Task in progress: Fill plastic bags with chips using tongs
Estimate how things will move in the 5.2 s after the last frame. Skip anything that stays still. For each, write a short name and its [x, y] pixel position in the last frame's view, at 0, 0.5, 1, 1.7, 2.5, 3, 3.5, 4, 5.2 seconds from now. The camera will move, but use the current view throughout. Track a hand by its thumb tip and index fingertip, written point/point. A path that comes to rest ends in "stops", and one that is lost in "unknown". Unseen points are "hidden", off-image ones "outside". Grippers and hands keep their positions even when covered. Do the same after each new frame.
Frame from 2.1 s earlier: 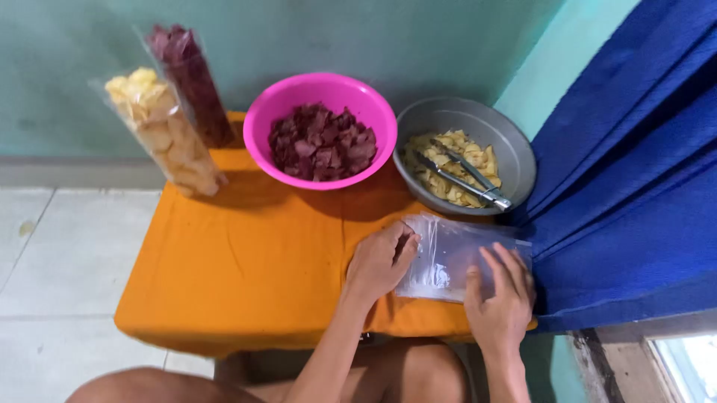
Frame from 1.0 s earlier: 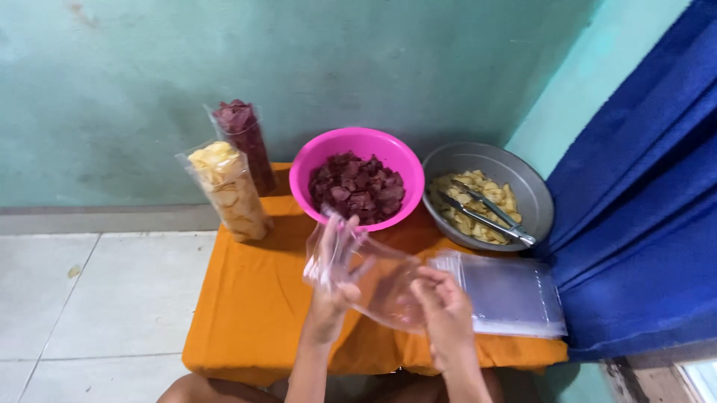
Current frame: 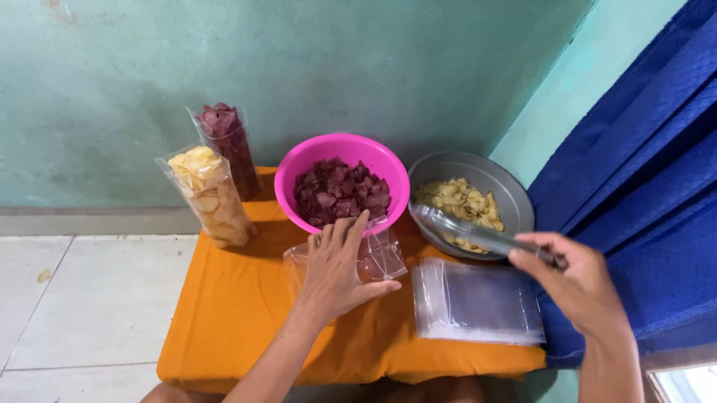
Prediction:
clear empty plastic bag: [350, 260] [371, 300] [357, 300] [348, 305] [344, 300] [351, 284] [352, 287] [344, 296] [341, 299]
metal tongs: [487, 238] [401, 286] [377, 295] [372, 293] [372, 284] [371, 283] [371, 283] [352, 297] [349, 298]
left hand: [399, 286]/[366, 213] [415, 334]/[400, 258] [304, 266]/[307, 284] [290, 249]/[282, 274] [288, 246]/[283, 239] [290, 242]/[280, 235] [290, 247]/[274, 276] [277, 245]/[280, 267] [268, 245]/[299, 243]
right hand: [514, 255]/[513, 241] [407, 300]/[419, 273] [391, 316]/[395, 297] [386, 306]/[389, 288] [386, 299]/[388, 281] [387, 293]/[386, 309] [388, 299]/[389, 302] [365, 318]/[364, 295] [363, 315]/[362, 294]

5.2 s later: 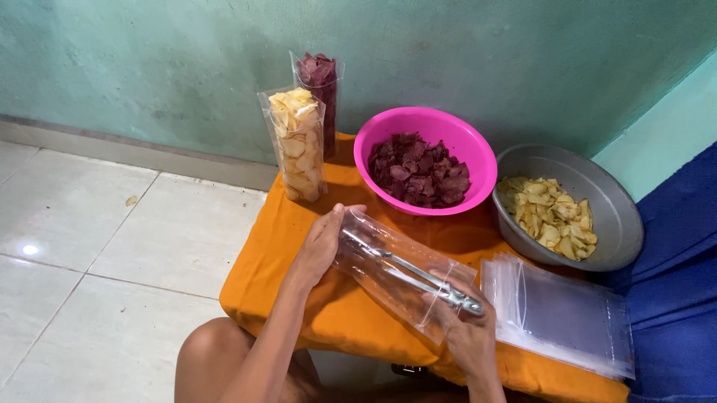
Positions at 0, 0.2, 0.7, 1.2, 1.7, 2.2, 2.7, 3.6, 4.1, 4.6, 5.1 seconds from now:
clear empty plastic bag: [401, 274] [402, 276] [403, 273] [404, 264] [393, 257] [388, 254] [392, 262] [401, 270] stops
metal tongs: [412, 274] [408, 275] [413, 276] [435, 266] [434, 270] [431, 268] [436, 266] [403, 265] [408, 269] stops
left hand: [339, 204]/[367, 210] [345, 206]/[372, 212] [349, 206]/[371, 208] [350, 210]/[366, 210] [431, 281]/[443, 244] [433, 286]/[437, 254] [327, 201]/[338, 204] [337, 213]/[365, 213] [339, 215]/[361, 205] [338, 215]/[358, 209] [340, 221]/[355, 205]
right hand: [425, 294]/[427, 273] [415, 297]/[419, 272] [422, 294]/[424, 276] [455, 281]/[454, 270] [448, 277]/[439, 273] [448, 276]/[442, 275] [459, 279]/[454, 279] [413, 291]/[417, 268] [418, 296]/[428, 268] [424, 295]/[432, 271] [419, 298]/[427, 273]

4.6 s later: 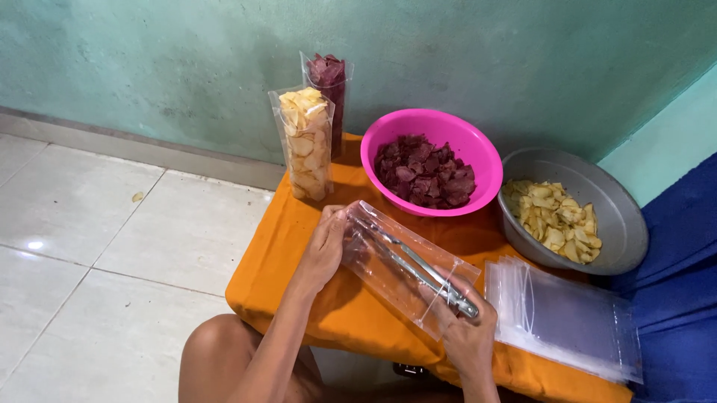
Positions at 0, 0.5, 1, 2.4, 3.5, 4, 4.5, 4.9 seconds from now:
metal tongs: [414, 271] [412, 270] [412, 283] [409, 278] [413, 277] [404, 280] [402, 284] [410, 275]
left hand: [341, 213]/[361, 208] [343, 218]/[358, 204] [338, 212]/[363, 214] [341, 215]/[359, 203] [339, 215]/[346, 224] [333, 211]/[351, 203] [332, 209]/[355, 205] [339, 212]/[360, 207]
right hand: [425, 293]/[433, 270] [420, 296]/[428, 272] [416, 306]/[422, 282] [415, 303]/[422, 279] [415, 298]/[425, 274] [409, 306]/[414, 281] [408, 307]/[411, 283] [416, 298]/[423, 277]

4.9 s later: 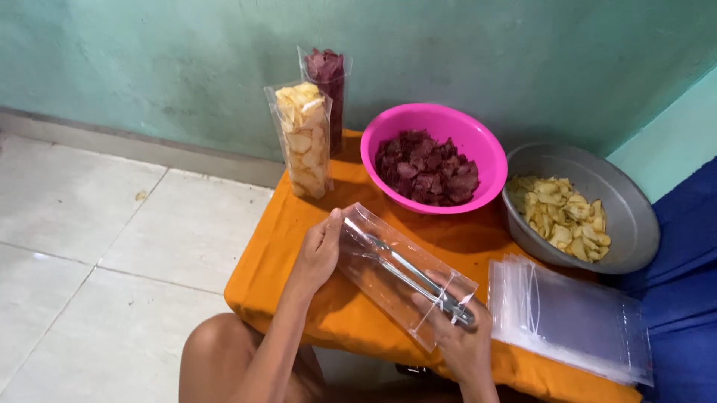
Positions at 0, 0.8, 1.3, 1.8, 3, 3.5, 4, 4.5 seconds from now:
clear empty plastic bag: [403, 275] [401, 277] [407, 277] [403, 275] [379, 246] [383, 253] [328, 230] [327, 236]
metal tongs: [411, 275] [406, 282] [413, 278] [410, 284] [437, 269] [437, 272] [456, 267] [443, 273]
left hand: [338, 211]/[361, 206] [336, 211]/[366, 205] [349, 219]/[366, 209] [346, 217]/[359, 220] [307, 204]/[321, 204] [320, 206]/[327, 231] [264, 195]/[276, 208] [262, 190]/[280, 213]
right hand: [417, 299]/[425, 277] [412, 307]/[416, 281] [417, 301]/[425, 274] [413, 308]/[415, 285] [461, 287]/[462, 272] [464, 287]/[464, 285] [485, 288]/[472, 307] [460, 296]/[465, 270]

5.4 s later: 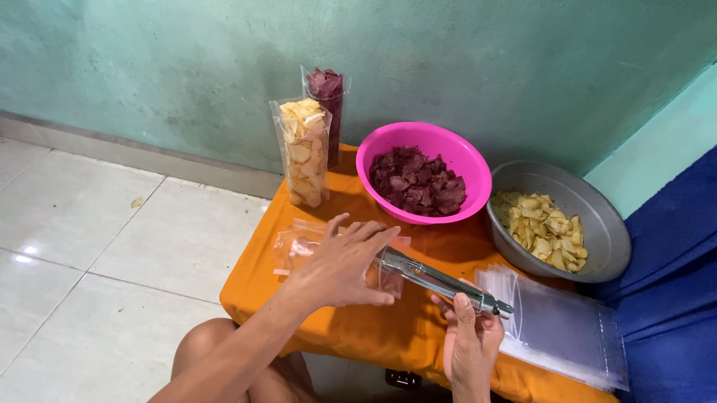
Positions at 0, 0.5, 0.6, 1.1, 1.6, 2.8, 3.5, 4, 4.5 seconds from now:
clear empty plastic bag: [342, 257] [324, 234] [320, 234] [323, 238] [315, 234] [367, 259] [373, 262] stops
metal tongs: [441, 282] [455, 281] [459, 281] [452, 280] [454, 283] [417, 273] [421, 277] stops
left hand: [393, 304]/[399, 230] [370, 259]/[370, 224] [369, 258]/[367, 223] [372, 268]/[375, 224] [365, 262]/[366, 215] [342, 251]/[312, 220] [335, 249]/[312, 221] stops
right hand: [461, 295]/[460, 302] [485, 300]/[482, 292] [487, 301]/[492, 306] [477, 297]/[474, 293] [478, 306]/[479, 293] [434, 283]/[444, 273] [441, 288]/[453, 275] stops

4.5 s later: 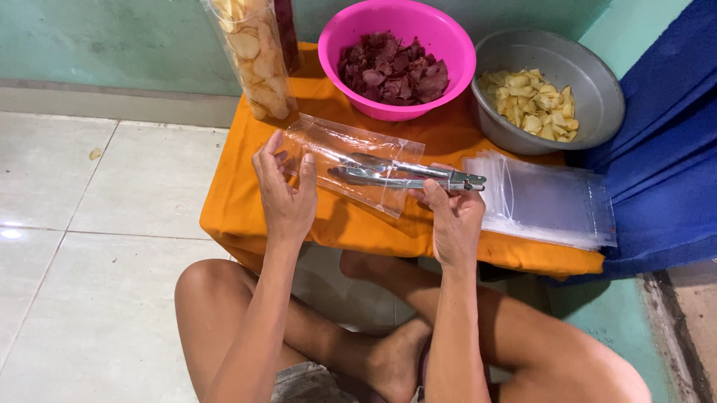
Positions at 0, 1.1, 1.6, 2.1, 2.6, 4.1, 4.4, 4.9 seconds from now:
clear empty plastic bag: [353, 163] [359, 189] [378, 190] [385, 188] [382, 186] [374, 195] stops
metal tongs: [407, 175] [407, 199] [404, 196] [400, 191] [393, 189] [412, 191] [410, 194] [422, 193]
left hand: [308, 157]/[280, 132] [300, 131]/[313, 129] [329, 130]/[347, 125] [320, 132]/[337, 120] [314, 118]/[329, 133] [407, 217]/[391, 160] [407, 221]/[392, 161] [387, 213]/[391, 160]
right hand: [426, 184]/[439, 167] [408, 221]/[416, 186] [405, 219]/[418, 186] [413, 218]/[421, 189] [408, 208]/[414, 187] [425, 197]/[435, 182] [429, 208]/[436, 195] [429, 197]/[430, 209]

